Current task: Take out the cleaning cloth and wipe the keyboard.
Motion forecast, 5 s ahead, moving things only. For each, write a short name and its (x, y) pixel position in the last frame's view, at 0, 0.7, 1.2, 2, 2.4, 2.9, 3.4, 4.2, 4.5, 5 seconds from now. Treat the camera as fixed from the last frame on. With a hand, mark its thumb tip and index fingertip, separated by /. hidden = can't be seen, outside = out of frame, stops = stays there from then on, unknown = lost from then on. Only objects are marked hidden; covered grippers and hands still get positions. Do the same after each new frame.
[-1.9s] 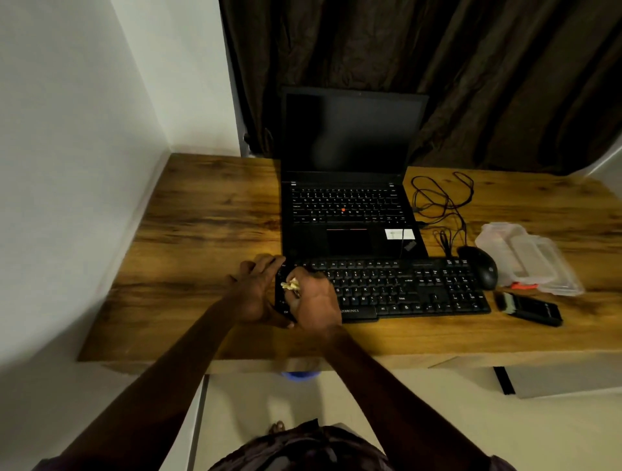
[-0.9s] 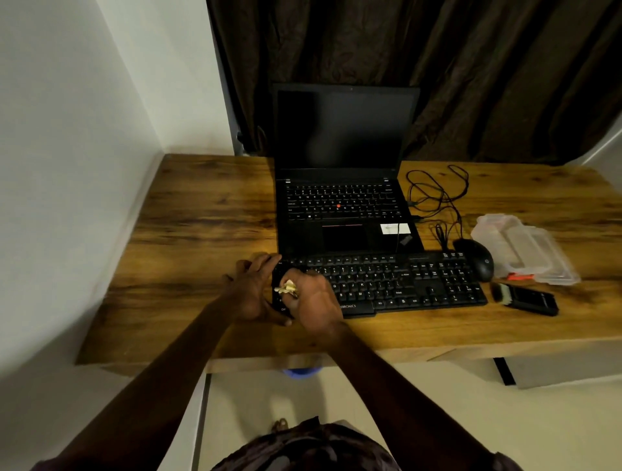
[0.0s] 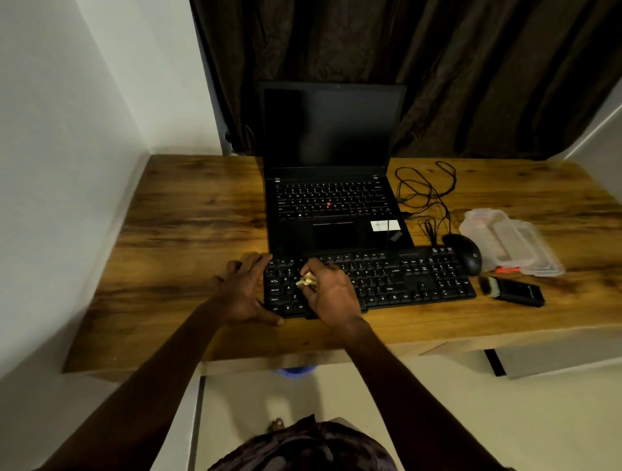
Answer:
yellow cleaning cloth: (307, 281) (367, 275) (377, 281) (375, 288) (351, 291) (331, 295) (307, 298) (268, 287) (272, 298) (285, 307)
left hand: (282, 325)/(270, 253) (282, 325)/(270, 253) (282, 325)/(272, 253) (283, 325)/(272, 253) (283, 325)/(271, 253) (282, 325)/(270, 252) (283, 326)/(270, 253) (270, 326)/(267, 252) stops
right hand: (303, 285)/(303, 270) (359, 278)/(365, 268) (366, 284)/(376, 273) (365, 291)/(373, 279) (342, 296)/(349, 281) (326, 297)/(329, 283) (303, 298)/(307, 281) (261, 291)/(267, 270) (264, 303)/(267, 283) (280, 318)/(285, 295)

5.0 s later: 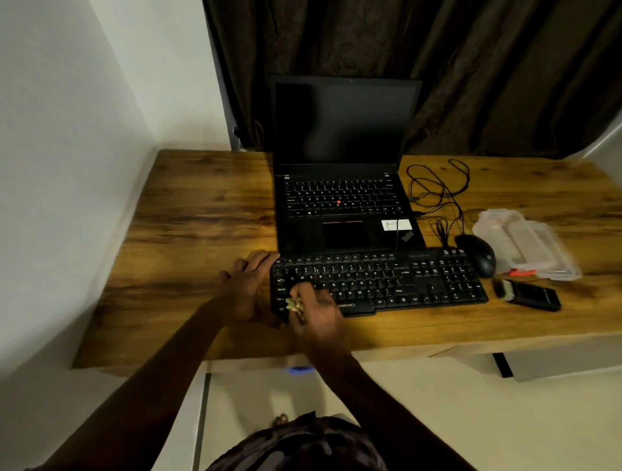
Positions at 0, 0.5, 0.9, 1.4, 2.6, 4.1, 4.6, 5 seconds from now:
yellow cleaning cloth: (294, 307) (328, 308) (347, 305) (365, 304) (435, 298) (482, 292) (474, 288) (469, 282)
left hand: (277, 325)/(278, 250) (284, 329)/(278, 251) (284, 332)/(275, 251) (343, 325)/(326, 253) (393, 320)/(380, 248) (392, 317)/(392, 250) (390, 317)/(389, 244) (390, 317)/(387, 243)
right hand: (289, 318)/(294, 295) (323, 307)/(328, 293) (342, 306)/(346, 292) (360, 306)/(365, 291) (428, 300)/(435, 282) (482, 298)/(480, 286) (470, 290)/(467, 279) (468, 285)/(465, 273)

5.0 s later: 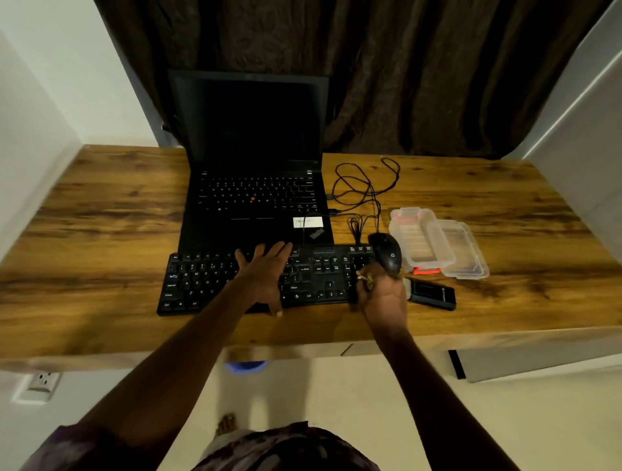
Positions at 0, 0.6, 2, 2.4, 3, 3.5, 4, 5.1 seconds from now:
yellow cleaning cloth: (365, 280) (353, 277) (357, 253) (365, 244) (326, 259) (324, 260) (294, 256) (230, 271)
left hand: (281, 314)/(287, 240) (281, 314)/(287, 238) (281, 314)/(287, 238) (280, 315)/(285, 237) (281, 315)/(285, 237) (282, 315)/(285, 238) (231, 320)/(219, 241) (169, 324)/(177, 237)
right hand: (363, 283)/(363, 271) (353, 281)/(353, 268) (354, 257)/(356, 245) (361, 248)/(366, 239) (326, 261)/(326, 252) (322, 262)/(322, 250) (293, 258)/(295, 246) (225, 269)/(226, 265)

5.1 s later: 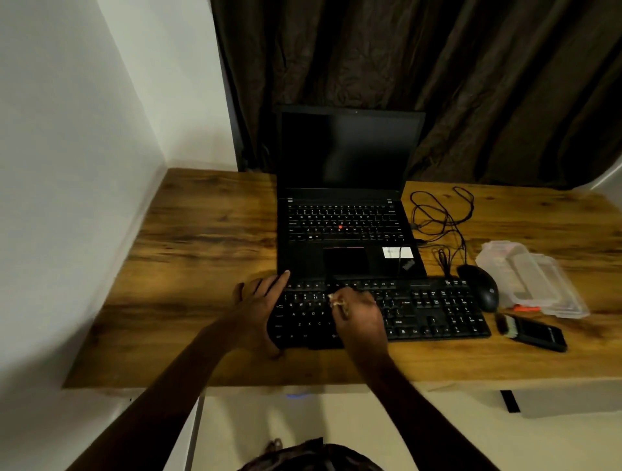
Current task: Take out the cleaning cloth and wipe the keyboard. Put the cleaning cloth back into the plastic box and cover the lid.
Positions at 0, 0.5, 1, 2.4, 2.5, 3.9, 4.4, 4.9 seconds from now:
yellow cleaning cloth: (339, 304) (273, 313) (352, 301) (577, 269) (573, 268) (541, 278) (548, 271) (564, 259)
left hand: (284, 357)/(285, 268) (279, 355)/(273, 264) (322, 337)/(319, 266) (510, 274)/(510, 262) (507, 268)/(509, 255) (508, 257)/(505, 263) (509, 252)/(518, 254) (509, 273)/(513, 270)
right hand: (335, 302)/(333, 297) (273, 312)/(275, 297) (341, 295)/(346, 289) (542, 290)/(533, 276) (548, 289)/(535, 274) (519, 290)/(509, 270) (534, 283)/(523, 278) (535, 340)/(534, 309)

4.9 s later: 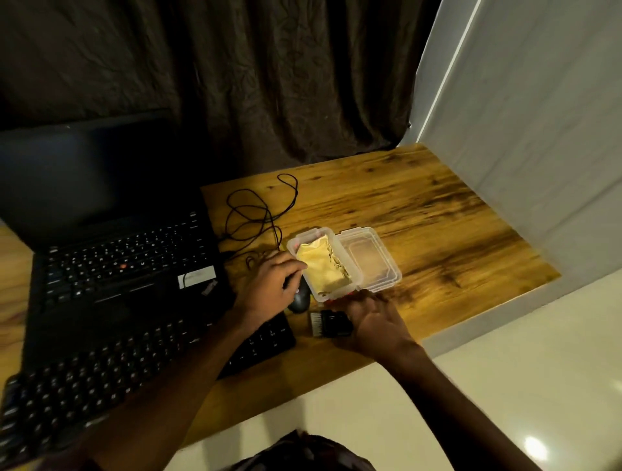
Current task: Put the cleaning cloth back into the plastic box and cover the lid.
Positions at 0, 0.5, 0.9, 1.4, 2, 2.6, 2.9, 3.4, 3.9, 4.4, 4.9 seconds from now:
black cleaning brush: (332, 323) (311, 307) (286, 267) (281, 247) (289, 247) (300, 250) (308, 247) (315, 257) (320, 265) stops
clear plastic lid: (370, 259) (370, 259) (370, 259) (370, 259) (370, 259) (370, 259) (370, 259) (370, 259) (370, 259) (364, 253) (318, 237)
left hand: (300, 270)/(305, 265) (279, 288)/(287, 284) (284, 274)/(269, 240) (272, 237)/(284, 229) (281, 235)/(293, 228) (286, 236)/(299, 232) (295, 239)/(300, 238) (327, 309)/(293, 234) (326, 304)/(293, 234) (325, 305)/(292, 234) (325, 303)/(286, 226)
right hand: (334, 335)/(339, 297) (309, 299)/(301, 301) (299, 256)/(273, 259) (274, 256)/(283, 231) (290, 233)/(289, 229) (299, 244)/(298, 228) (290, 264)/(300, 234) (310, 263)/(332, 248) (330, 242)/(337, 248) (368, 254)/(383, 246) (315, 256)/(320, 232)

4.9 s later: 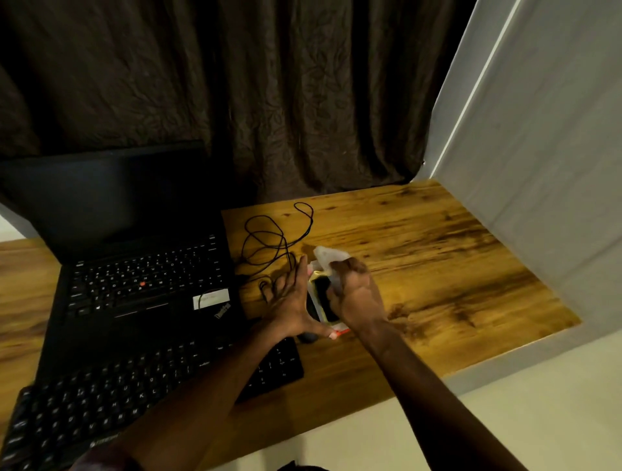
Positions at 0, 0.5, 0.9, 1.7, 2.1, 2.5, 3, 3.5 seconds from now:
clear plastic lid: (332, 267) (328, 283) (335, 290) stops
left hand: (336, 335)/(302, 254) (336, 336)/(311, 264) (345, 322)/(312, 265) (340, 314)/(317, 260) (338, 317)/(314, 258) (334, 317)/(317, 249) (333, 288)/(305, 257) (333, 291)/(315, 263)
right hand: (328, 286)/(334, 262) (326, 287)/(330, 295) (345, 305)/(353, 278) (356, 306)/(360, 333) (358, 342)/(367, 297) (353, 324)/(358, 296) stops

